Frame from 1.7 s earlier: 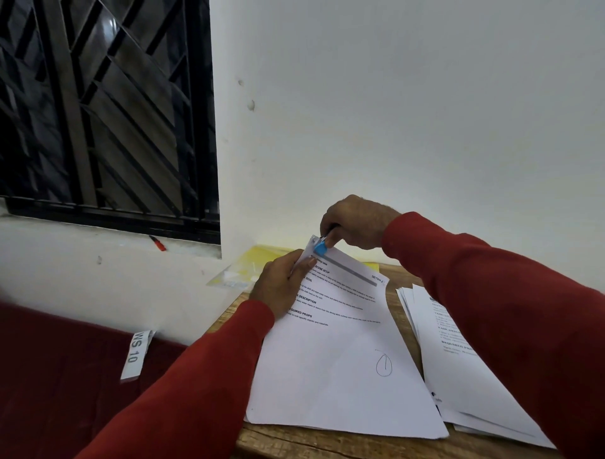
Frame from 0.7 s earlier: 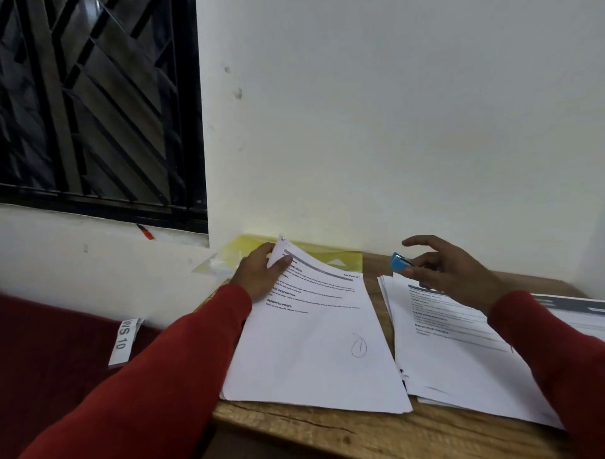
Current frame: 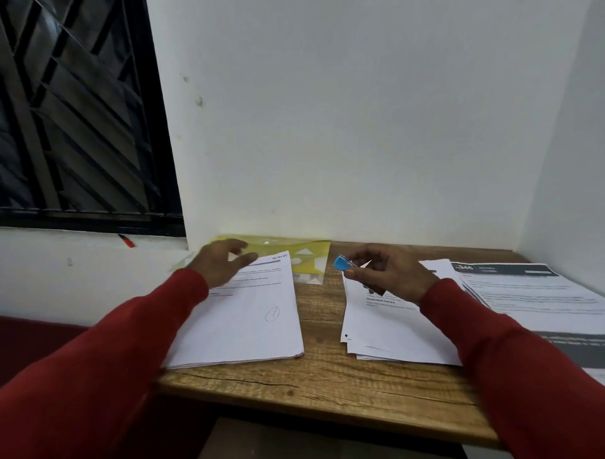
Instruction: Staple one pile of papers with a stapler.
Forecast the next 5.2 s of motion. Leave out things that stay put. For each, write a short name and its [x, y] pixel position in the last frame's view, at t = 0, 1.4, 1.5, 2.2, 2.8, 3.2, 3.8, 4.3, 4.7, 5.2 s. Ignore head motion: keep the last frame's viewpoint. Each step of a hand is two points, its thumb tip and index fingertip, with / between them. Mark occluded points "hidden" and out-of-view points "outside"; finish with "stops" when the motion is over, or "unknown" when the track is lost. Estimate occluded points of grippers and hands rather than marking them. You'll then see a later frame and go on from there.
small blue and silver stapler: [348, 263] [224, 296] stops
white paper pile with a thin dark header and blue handwriting: [402, 320] [402, 320] [402, 320] [399, 312] [391, 301] [380, 275] [383, 222] [379, 211] stops
left hand: [262, 255]/[247, 250] [332, 279]/[314, 286] [367, 282]/[343, 296] [389, 283]/[360, 266] [367, 277]/[359, 262] [351, 258]/[337, 246] [347, 222]/[333, 209] [339, 231]/[327, 220] [340, 232]/[329, 222] [338, 237]/[330, 226]
right hand: [348, 274]/[344, 263] [417, 284]/[440, 268] [418, 285]/[438, 269] [410, 292]/[427, 271] [415, 268]/[430, 249] [408, 258]/[411, 240] [420, 220]/[430, 202] [413, 227]/[421, 207] [413, 226]/[421, 209] [412, 232]/[419, 209]

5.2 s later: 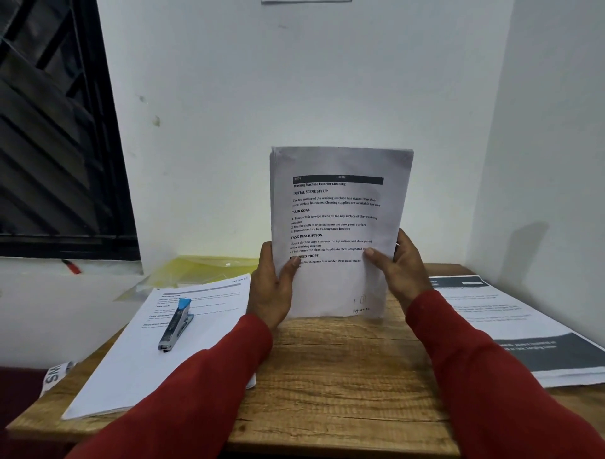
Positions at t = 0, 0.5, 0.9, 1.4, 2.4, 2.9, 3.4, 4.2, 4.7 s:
white paper pile with a thin dark header and blue handwriting: [336, 234] [335, 238] [289, 231] [330, 219] [335, 267] [331, 263] [352, 312] [340, 316] [338, 318]
left hand: [295, 258]/[287, 247] [293, 255]/[287, 246] [264, 251]/[255, 242] [251, 222]/[239, 212] [263, 289]/[257, 278] [249, 277]/[251, 265] [259, 268]/[265, 260] [280, 268]/[281, 260] [276, 273]/[278, 263]
right hand: [366, 251]/[371, 229] [365, 250]/[370, 232] [353, 255]/[354, 246] [377, 254]/[380, 238] [389, 294]/[388, 273] [403, 264]/[424, 236] [329, 244]/[334, 240] [355, 277]/[355, 272] [349, 278]/[351, 271]

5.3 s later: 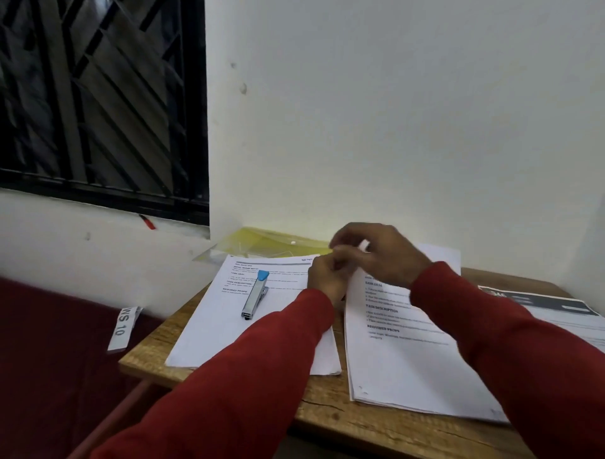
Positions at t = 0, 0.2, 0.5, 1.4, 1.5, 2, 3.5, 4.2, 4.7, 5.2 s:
small blue and silver stapler: [255, 294] [255, 294] [257, 295] [425, 232] [407, 221] [404, 239] [411, 241] [406, 248] stops
white paper pile with a thin dark header and blue handwriting: hidden hidden hidden [414, 332] [410, 333] [409, 336] [406, 339] stops
right hand: [332, 252]/[327, 248] [279, 274]/[260, 261] [263, 294]/[258, 279] [421, 211]/[413, 217] [412, 222]/[409, 214] [395, 250]/[395, 227] [405, 248]/[404, 229] [402, 254]/[400, 242] [405, 251]/[403, 239] [408, 247]/[405, 242]

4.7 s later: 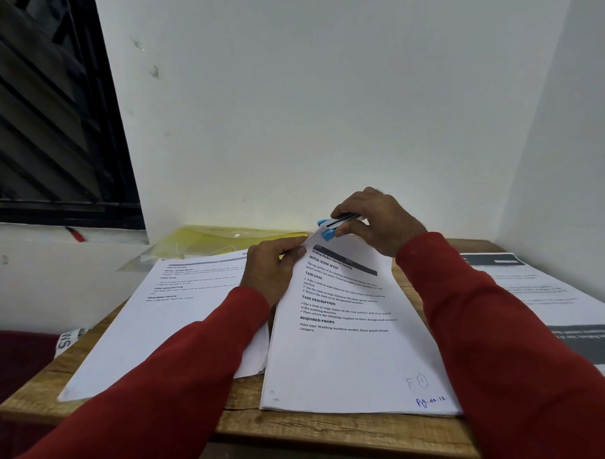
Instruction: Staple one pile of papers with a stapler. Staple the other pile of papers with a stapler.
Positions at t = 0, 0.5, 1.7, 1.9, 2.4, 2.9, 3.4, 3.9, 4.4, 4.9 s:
small blue and silver stapler: [337, 224] [335, 226] [328, 222] [326, 231] [352, 247] [352, 250] [352, 253] stops
white paper pile with a thin dark header and blue handwriting: [350, 322] [349, 322] [354, 329] [354, 328] [354, 334] [353, 326] [332, 257] [222, 281] [202, 310] [184, 308]
left hand: [298, 249]/[303, 238] [299, 249]/[304, 238] [299, 259]/[303, 234] [299, 261]/[302, 243] [298, 267]/[297, 243] [308, 258]/[304, 252] [281, 219]/[275, 217] [186, 244]/[178, 233] [177, 287]/[165, 267] [369, 272]/[371, 264]
right hand: [336, 229]/[334, 217] [338, 225]/[336, 220] [331, 226]/[335, 211] [328, 238]/[327, 220] [359, 254]/[351, 243] [361, 235]/[365, 227] [362, 231]/[361, 222] [350, 235]/[344, 233] [345, 245]/[338, 245] [470, 229]/[469, 219]

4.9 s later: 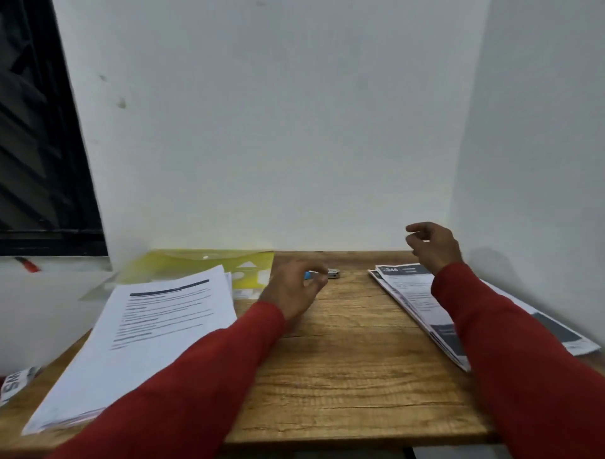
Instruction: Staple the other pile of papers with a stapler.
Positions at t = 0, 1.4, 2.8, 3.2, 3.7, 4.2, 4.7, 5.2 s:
paper pile with wide dark header and footer bands: [449, 312] [371, 304] [340, 208] [341, 211] [299, 218] [344, 218] [349, 243] [343, 243]
left hand: [326, 286]/[328, 279] [329, 280]/[331, 273] [294, 238]/[288, 224] [288, 237]/[286, 226] [272, 244]/[267, 235] [271, 241]/[266, 226] [281, 268]/[280, 251] [271, 265]/[272, 256]
right hand: [411, 243]/[410, 234] [387, 281]/[403, 262] [362, 225]/[364, 210] [355, 234]/[357, 218] [318, 257]/[319, 247] [380, 238]/[385, 221] [379, 256]/[383, 239] [408, 215]/[417, 203]

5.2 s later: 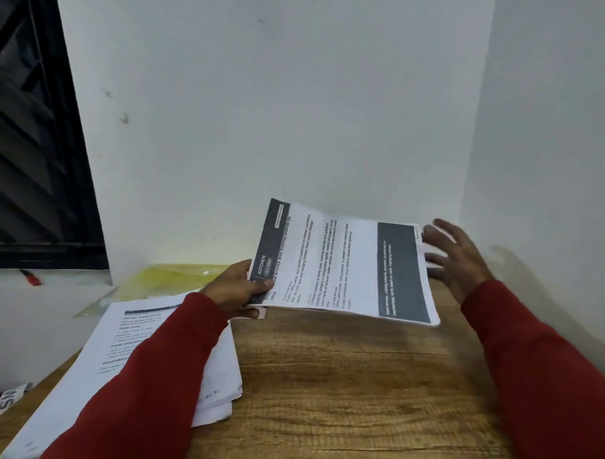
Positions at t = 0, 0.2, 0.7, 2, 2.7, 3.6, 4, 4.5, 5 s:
paper pile with wide dark header and footer bands: [342, 265] [346, 283] [364, 341] [349, 324] [332, 334] [341, 329] [347, 330] [355, 333] [355, 336]
left hand: [272, 282]/[273, 272] [269, 290]/[273, 280] [288, 310]/[295, 292] [294, 259]/[299, 251] [261, 226]/[281, 257] [284, 246]/[291, 250] [285, 250]/[297, 248] [291, 268]/[305, 245] [292, 256]/[299, 237]
right hand: [417, 232]/[427, 219] [387, 258]/[393, 229] [352, 291]/[352, 282] [390, 220]/[377, 233] [374, 236]/[370, 256] [385, 226]/[383, 250] [369, 244]/[378, 238] [374, 243]/[380, 234] [372, 244]/[383, 233]

